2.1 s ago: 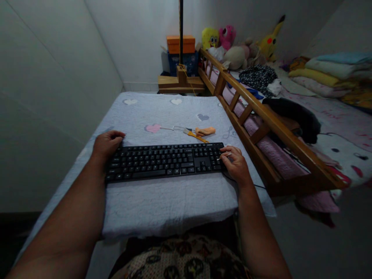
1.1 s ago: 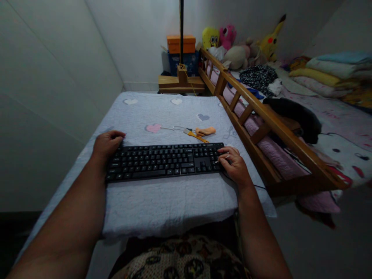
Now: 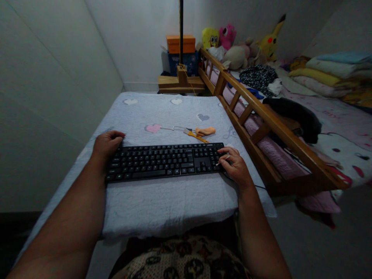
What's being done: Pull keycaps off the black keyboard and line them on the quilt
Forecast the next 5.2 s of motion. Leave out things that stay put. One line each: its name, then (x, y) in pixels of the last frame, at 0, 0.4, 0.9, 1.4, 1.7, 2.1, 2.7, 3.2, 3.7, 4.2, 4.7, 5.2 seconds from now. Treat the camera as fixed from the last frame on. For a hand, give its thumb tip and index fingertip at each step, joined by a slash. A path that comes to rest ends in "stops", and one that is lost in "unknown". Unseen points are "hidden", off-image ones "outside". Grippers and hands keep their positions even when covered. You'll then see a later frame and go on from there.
right hand: (221, 160)/(220, 164) (224, 159)/(223, 163) (221, 159)/(220, 164) (222, 159)/(221, 164) (225, 158)/(223, 163) (225, 156)/(224, 160) (223, 157)/(221, 159) (222, 156)/(220, 159) (225, 155)/(222, 159) (223, 154)/(220, 156) (223, 156)/(221, 159) (220, 157)/(218, 160)

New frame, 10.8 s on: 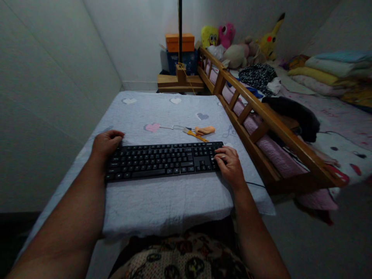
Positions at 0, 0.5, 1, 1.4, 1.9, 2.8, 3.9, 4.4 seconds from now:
small thin white-tipped stick tool: (217, 158) (215, 159) (216, 162) (218, 166) (219, 166) (222, 167) (228, 163) (227, 162)
right hand: (217, 157)/(214, 159) (215, 159)/(212, 161) (216, 162)/(213, 165) (216, 164)/(214, 168) (217, 165)/(214, 168) (221, 165)/(219, 169) (227, 162)/(224, 165) (226, 161)/(223, 163)

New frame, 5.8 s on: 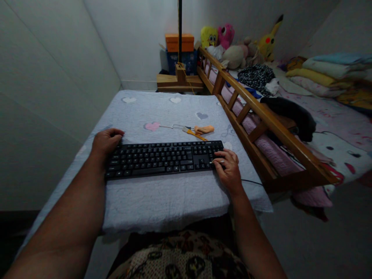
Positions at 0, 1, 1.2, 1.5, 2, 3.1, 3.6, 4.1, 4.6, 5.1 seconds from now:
small thin white-tipped stick tool: (216, 162) (218, 161) (220, 160) (224, 160) (226, 162) (229, 161) (227, 159) (229, 161) stops
right hand: (216, 162)/(212, 163) (218, 161)/(215, 162) (220, 160)/(217, 162) (224, 160)/(221, 162) (226, 161)/(222, 163) (229, 159)/(226, 161) (226, 160)/(223, 162) (229, 160)/(226, 161) stops

